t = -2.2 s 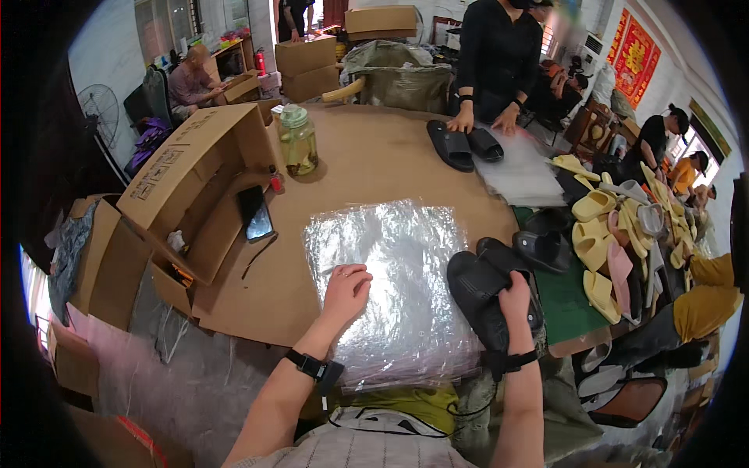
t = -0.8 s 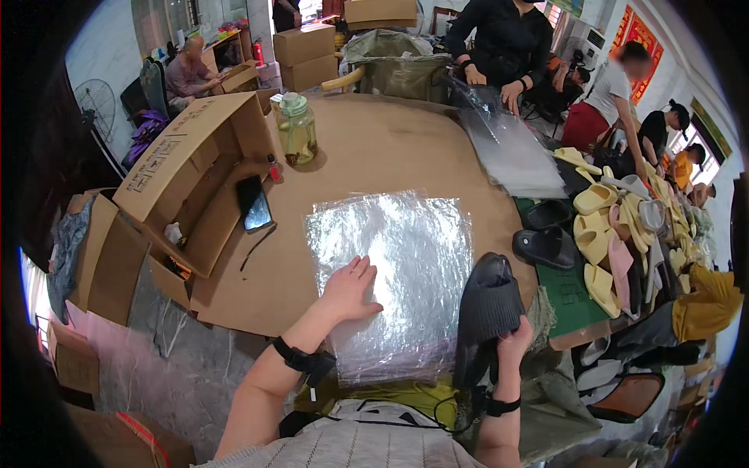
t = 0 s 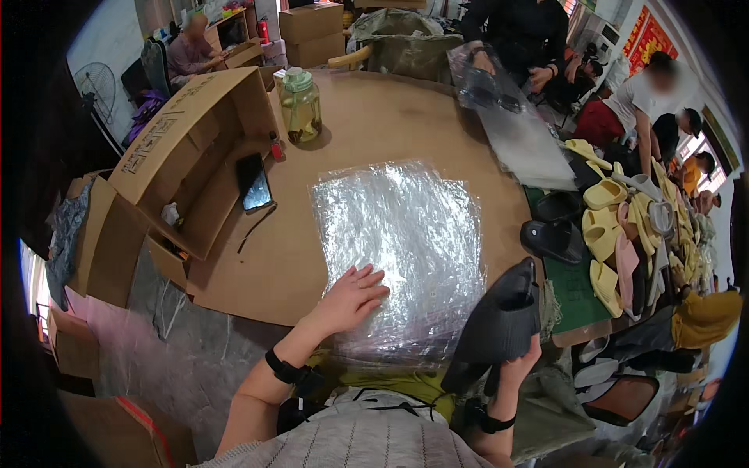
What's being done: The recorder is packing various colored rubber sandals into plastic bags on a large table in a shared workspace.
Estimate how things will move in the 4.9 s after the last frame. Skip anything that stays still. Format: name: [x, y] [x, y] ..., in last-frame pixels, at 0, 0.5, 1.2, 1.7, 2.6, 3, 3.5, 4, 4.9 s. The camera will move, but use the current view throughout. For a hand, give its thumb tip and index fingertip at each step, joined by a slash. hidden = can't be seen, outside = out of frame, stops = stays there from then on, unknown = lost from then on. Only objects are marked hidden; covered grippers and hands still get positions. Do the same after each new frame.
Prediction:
first pair of black sandals: [497, 325] [473, 345] [452, 332] [417, 287] [422, 262] [418, 256] [427, 265] [426, 272] [422, 260]
left hand: [378, 304]/[386, 290] [391, 304]/[392, 297] [411, 322]/[414, 318] [419, 347]/[428, 343] [413, 347]/[427, 342] [414, 354]/[422, 356] [396, 323]/[410, 304] [380, 295]/[375, 259] [383, 298]/[369, 257]
right hand: [512, 336]/[524, 316] [490, 351]/[506, 326] [457, 346]/[463, 339] [423, 309]/[433, 302] [425, 288]/[435, 289] [421, 280]/[433, 282] [415, 287]/[439, 267] [465, 315]/[476, 293] [421, 263]/[436, 266]

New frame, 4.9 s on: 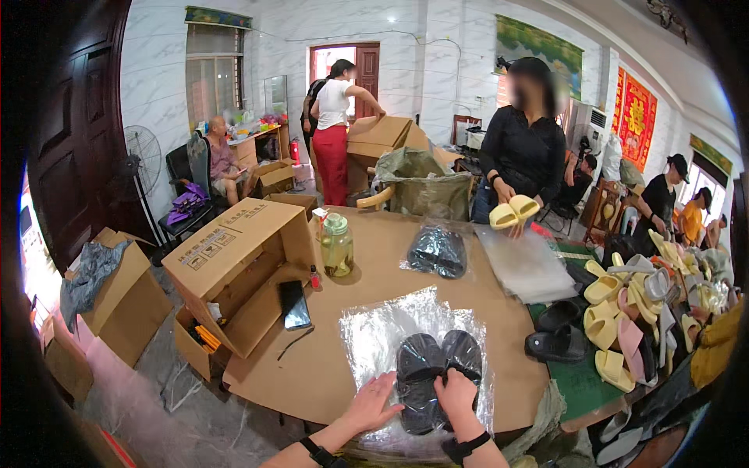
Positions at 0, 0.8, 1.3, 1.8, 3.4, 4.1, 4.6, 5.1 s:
first pair of black sandals: [438, 377] [502, 397] outside outside stops
first clear plastic bag: [431, 377] [501, 400] outside outside stops
second pair of black sandals: [557, 333] [557, 333] [557, 333] [557, 333] [541, 359] [539, 359] [479, 380] [430, 398]
left hand: [403, 406]/[392, 374] [392, 407]/[381, 373] [392, 408]/[387, 375] [375, 407]/[369, 373] [399, 409]/[386, 376] [404, 408]/[389, 380] [401, 409]/[391, 381] [382, 404]/[388, 385]
right hand: [437, 379]/[450, 381] [510, 406]/[515, 408] [564, 459]/[564, 455] [527, 461]/[528, 459] [512, 379]/[541, 368] [549, 348]/[557, 353] [480, 383]/[490, 391] [409, 388]/[421, 389]

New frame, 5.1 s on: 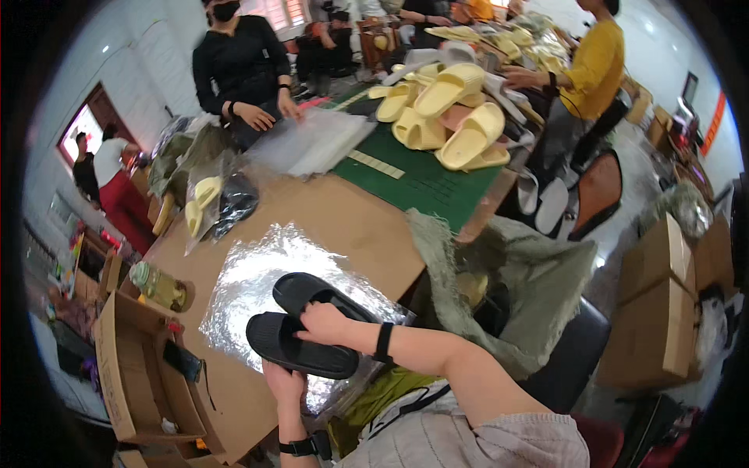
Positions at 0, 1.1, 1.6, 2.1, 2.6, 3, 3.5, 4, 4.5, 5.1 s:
second pair of black sandals: [314, 328] [340, 307] [330, 308] [360, 272] [350, 359] [360, 339] [301, 305] [301, 311] [300, 304] [314, 300]
second clear plastic bag: [298, 307] [298, 307] [298, 307] [297, 317] [295, 314] [287, 319] [285, 318] [304, 318] [303, 313] [315, 307]
left hand: [300, 363]/[287, 346] [304, 365]/[274, 335] [329, 369]/[297, 338] [307, 350]/[304, 337] [301, 345]/[306, 337] [311, 354]/[305, 334] [337, 372]/[340, 351] [286, 355]/[267, 342] [297, 354]/[278, 339] [296, 357]/[268, 343]
right hand: [300, 332]/[312, 322] [317, 306]/[330, 302] [327, 308]/[347, 306] [393, 269]/[393, 258] [388, 357]/[381, 343] [372, 339]/[396, 330] [307, 308]/[326, 305] [366, 389]/[362, 387] [294, 306]/[311, 291] [314, 303]/[330, 293]

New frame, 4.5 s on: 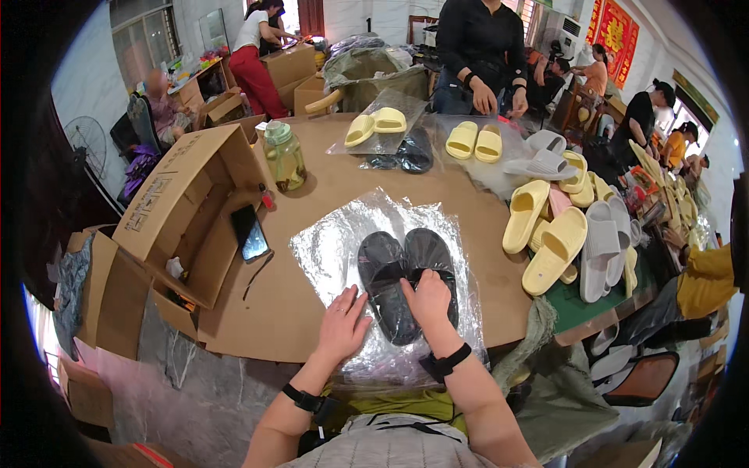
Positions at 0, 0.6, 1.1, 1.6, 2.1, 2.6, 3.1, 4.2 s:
second pair of black sandals: [407, 283] [422, 291] [473, 310] [516, 381] hidden hidden hidden hidden
second clear plastic bag: [404, 292] [418, 296] [472, 313] [517, 379] hidden hidden hidden hidden
pair of yellow sandals: [542, 234] [542, 234] [542, 234] [542, 234] [538, 233] [536, 230] [495, 262] [505, 265]
left hand: [368, 319]/[364, 295] [366, 321]/[353, 290] [360, 319]/[349, 289] [346, 321]/[332, 290] [363, 320]/[350, 290] [370, 322]/[355, 293] stops
right hand: [401, 280]/[423, 280] [420, 292]/[437, 294] [485, 318]/[488, 323] [519, 389]/[513, 382] [530, 262]/[544, 259] [531, 225]/[539, 232] [505, 251]/[511, 262] [510, 266]/[518, 269]

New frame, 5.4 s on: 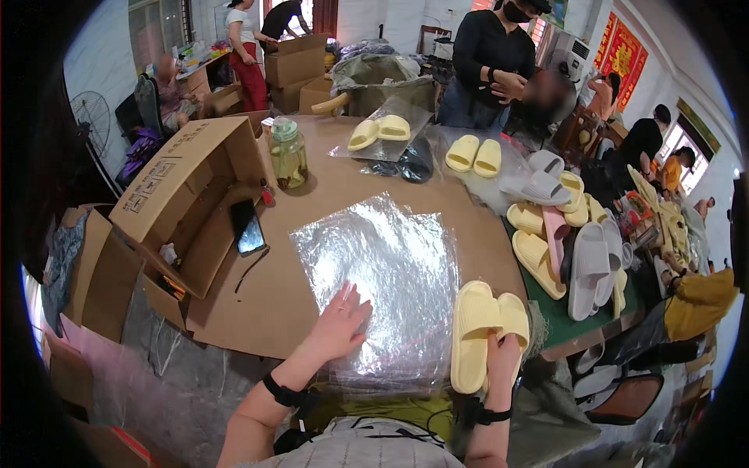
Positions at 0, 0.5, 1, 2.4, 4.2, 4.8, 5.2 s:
pair of yellow sandals: [488, 333] [499, 339] [421, 361] [401, 295] [398, 290] [491, 328] [531, 409]
third clear plastic bag: [384, 295] [384, 297] [386, 293] [390, 301] [392, 295] [488, 333] [528, 410]
left hand: [367, 338]/[364, 302] [378, 337]/[384, 315] [375, 322]/[383, 302] [359, 320]/[349, 289] [361, 319]/[354, 289] [350, 319]/[341, 288] [345, 318]/[339, 288]
right hand: [491, 333]/[499, 339] [503, 352]/[508, 341] [435, 374]/[443, 358] [419, 355]/[414, 343] [396, 292]/[407, 296] [498, 347]/[499, 354] [537, 410]/[534, 400]

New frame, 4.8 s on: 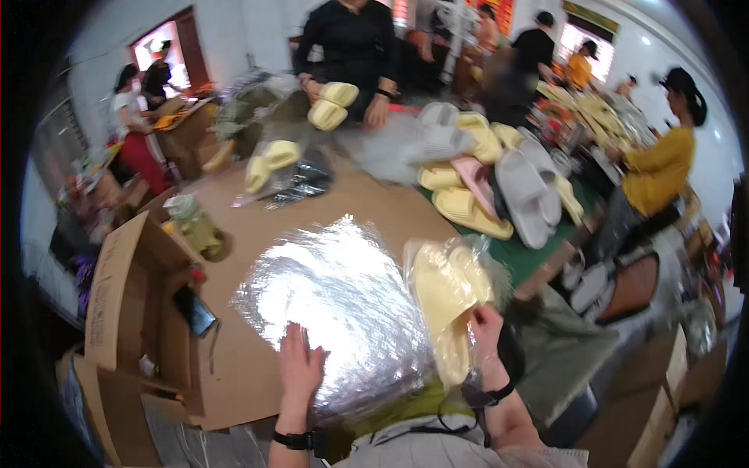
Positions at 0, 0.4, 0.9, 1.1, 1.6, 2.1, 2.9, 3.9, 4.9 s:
pair of yellow sandals: [451, 298] [539, 346] [501, 356] [501, 356] [501, 356] hidden hidden hidden hidden
third clear plastic bag: [451, 304] [536, 348] [501, 356] [501, 356] [501, 356] hidden hidden hidden hidden
pair of light grey sandals: [529, 191] [529, 191] [529, 191] [529, 191] [522, 190] [436, 241] [409, 285] [368, 310] [351, 333]
left hand: [320, 350]/[298, 326] [314, 352]/[296, 327] [314, 350]/[295, 327] [317, 351]/[297, 329] [318, 351]/[300, 330] [322, 349]/[299, 328] [325, 347]/[303, 329] [327, 345]/[305, 326] [327, 337]/[309, 316]
right hand: [468, 312]/[473, 318] [546, 344]/[538, 337] [524, 310]/[525, 306] [497, 249]/[504, 240] [513, 190]/[514, 192] [432, 240]/[434, 235] [419, 300]/[425, 288] [402, 303]/[396, 280] [387, 317]/[381, 309]

